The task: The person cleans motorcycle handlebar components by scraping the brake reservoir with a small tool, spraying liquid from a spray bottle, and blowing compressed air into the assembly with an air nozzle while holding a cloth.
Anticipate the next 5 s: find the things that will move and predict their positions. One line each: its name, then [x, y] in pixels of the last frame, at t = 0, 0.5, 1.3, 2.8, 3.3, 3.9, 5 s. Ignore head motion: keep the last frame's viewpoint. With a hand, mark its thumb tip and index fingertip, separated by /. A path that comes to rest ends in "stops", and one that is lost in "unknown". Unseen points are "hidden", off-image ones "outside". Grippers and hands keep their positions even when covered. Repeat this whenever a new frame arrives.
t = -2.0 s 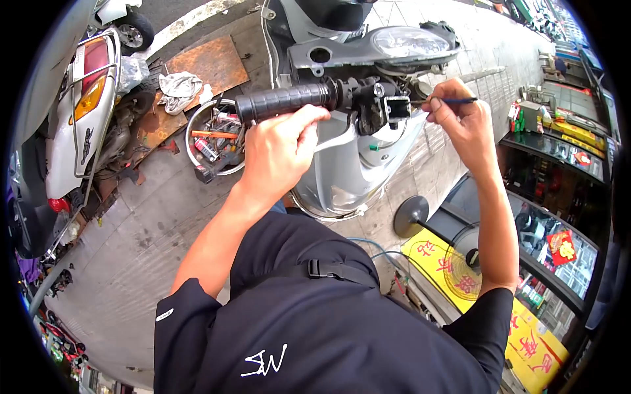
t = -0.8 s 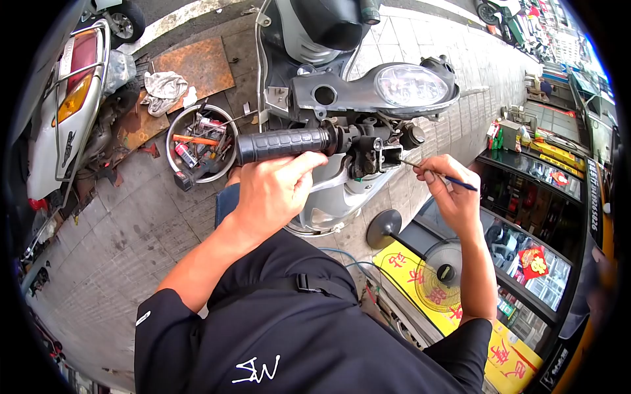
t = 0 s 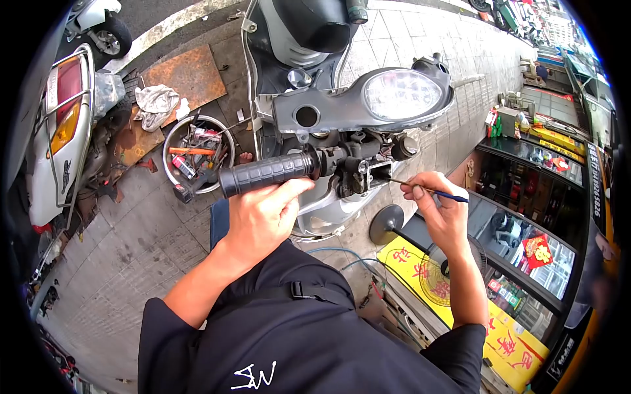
small blue-handled scraping tool: [429, 190] [418, 202] [420, 188] [418, 206] [410, 208] [405, 214] [413, 193]
right hand: [410, 192]/[409, 186] [403, 195]/[402, 187] [398, 187]/[398, 181] [399, 200]/[398, 194] [397, 201]/[396, 196] [390, 207]/[397, 198] [396, 182]/[395, 179]

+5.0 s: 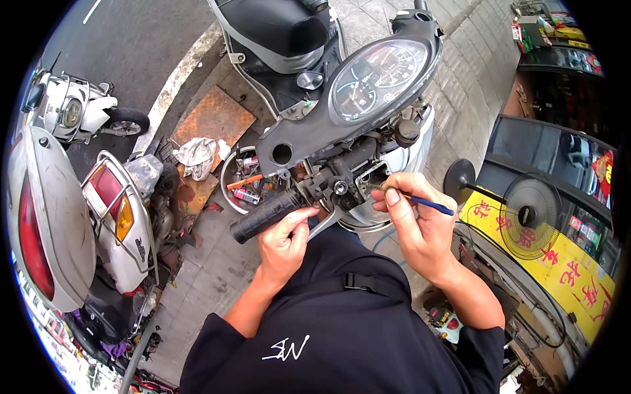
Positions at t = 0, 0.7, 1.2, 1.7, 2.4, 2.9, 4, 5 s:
small blue-handled scraping tool: [411, 198] [408, 192] [397, 184] [402, 171] [405, 177] [406, 190] [404, 178] [457, 251]
scooter handlebar assembly with speedometer: [355, 123] [354, 120] [351, 123] [346, 113] [332, 119] [334, 123] [347, 125] [359, 100]
left hand: [301, 219]/[312, 209] [299, 218]/[310, 209] [295, 217]/[307, 205] [294, 214]/[304, 206] [287, 213]/[294, 207] [289, 214]/[297, 209] [295, 215]/[308, 206] [301, 213]/[310, 202]
right hand: [388, 193]/[386, 190] [387, 189]/[383, 185] [380, 184]/[380, 175] [389, 175]/[388, 169] [398, 183]/[397, 174] [393, 195]/[394, 187] [396, 175]/[388, 177] [456, 253]/[453, 244]

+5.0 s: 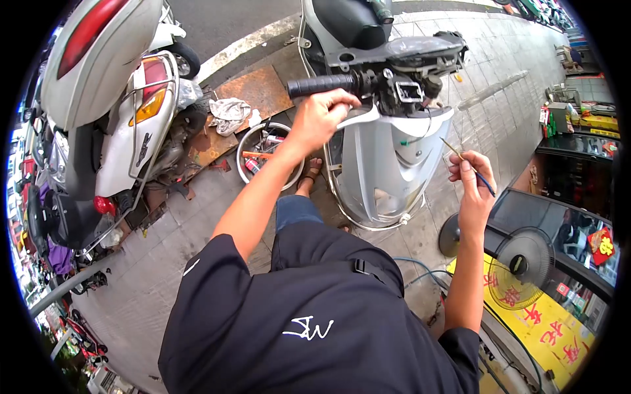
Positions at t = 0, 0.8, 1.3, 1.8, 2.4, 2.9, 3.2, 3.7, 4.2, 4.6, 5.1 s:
small blue-handled scraping tool: [469, 166] [467, 304] [457, 269] [446, 247] [431, 230] [438, 255] [437, 272] [435, 294] [474, 262] [490, 245] hidden
scooter handlebar assembly with speedometer: [399, 67] [404, 53] [403, 57] [402, 57] [399, 66] [408, 54] stops
small dark metal part: hidden hidden hidden hidden hidden hidden [338, 234] [352, 219] [442, 205] [470, 191] [458, 186]
left hand: [338, 100]/[348, 97] [404, 121]/[382, 85] [398, 139]/[404, 117] [403, 136]/[395, 102] [407, 141]/[395, 102] [405, 168]/[407, 145] [356, 209]/[355, 202] [373, 201]/[371, 191] [457, 191]/[456, 182] [480, 174]/[477, 170] [463, 164]/[458, 162]
right hand: [469, 166]/[466, 158] [466, 297]/[464, 293] [456, 265]/[455, 262] [441, 241]/[439, 238] [425, 225]/[423, 223] [429, 257]/[436, 249] [431, 288]/[447, 278] [443, 287]/[447, 281] [477, 261]/[476, 257] [488, 248]/[486, 244] [497, 187]/[493, 183]

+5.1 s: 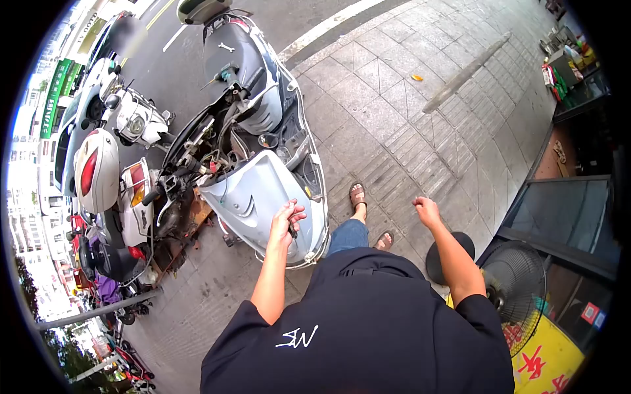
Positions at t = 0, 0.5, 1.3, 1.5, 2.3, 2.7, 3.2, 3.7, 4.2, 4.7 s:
small dark metal part: [293, 230] [294, 177] [322, 119] [311, 89] hidden hidden hidden hidden hidden hidden
left hand: [291, 206]/[295, 204] [294, 152]/[298, 152] [308, 103]/[311, 103] [298, 76]/[299, 75] [213, 69]/[214, 70] [216, 64]/[212, 67] [313, 17]/[314, 18] [327, 26]/[328, 32] outside [476, 17]/[473, 19]
right hand: [419, 207]/[414, 203] [379, 150]/[375, 148] [450, 115]/[447, 116] [424, 85]/[421, 88] [406, 35]/[406, 39] [403, 27]/[404, 31] [409, 33]/[409, 38] [438, 52]/[437, 55] [467, 57]/[466, 59] [510, 74]/[509, 75]

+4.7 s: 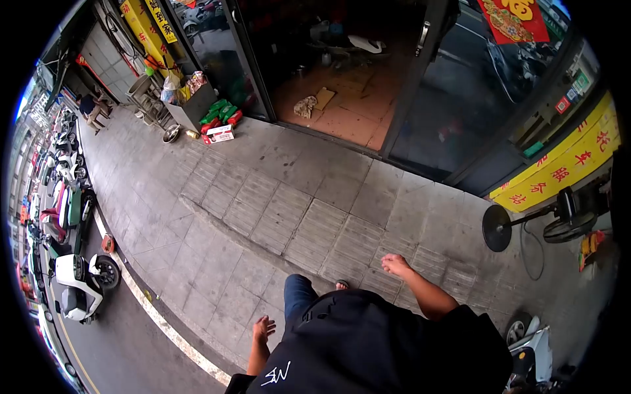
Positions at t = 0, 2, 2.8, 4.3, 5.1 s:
white pump spray bottle with black and green top: hidden [327, 58] [327, 58] [335, 63] [361, 98]
left hand: [266, 315]/[266, 314] [296, 46]/[297, 48] [325, 59]/[323, 62] [337, 57]/[339, 60] [369, 99]/[369, 106]
right hand: [383, 262]/[381, 262] [347, 66]/[347, 69] [319, 43]/[318, 46] [320, 60]/[324, 62] [355, 100]/[353, 110]

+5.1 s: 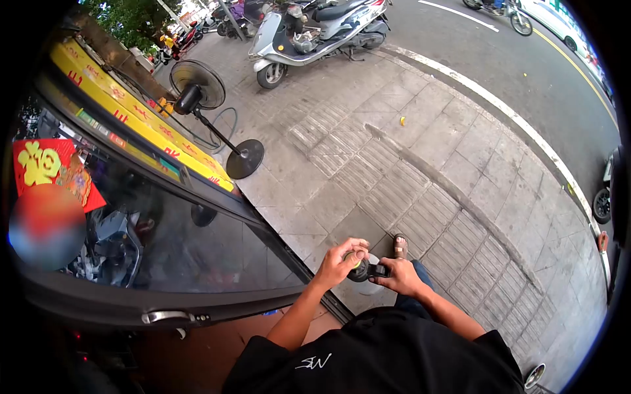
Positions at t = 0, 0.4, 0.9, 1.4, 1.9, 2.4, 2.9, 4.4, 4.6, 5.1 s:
white pump spray bottle with black and green top: [365, 273] [350, 138] [280, 54] [265, 35] [267, 14] [263, 1] outside outside stops
left hand: [362, 251]/[364, 244] [317, 91]/[321, 92] [267, 36]/[274, 38] [257, 19]/[262, 20] [254, 32]/[263, 32] [266, 15]/[272, 11] [266, 11]/[274, 9] [270, 2]/[271, 2] stops
right hand: [372, 279]/[381, 267] [356, 173]/[358, 168] [295, 73]/[300, 72] [274, 45]/[278, 48] [264, 1]/[267, 4] outside outside outside stops

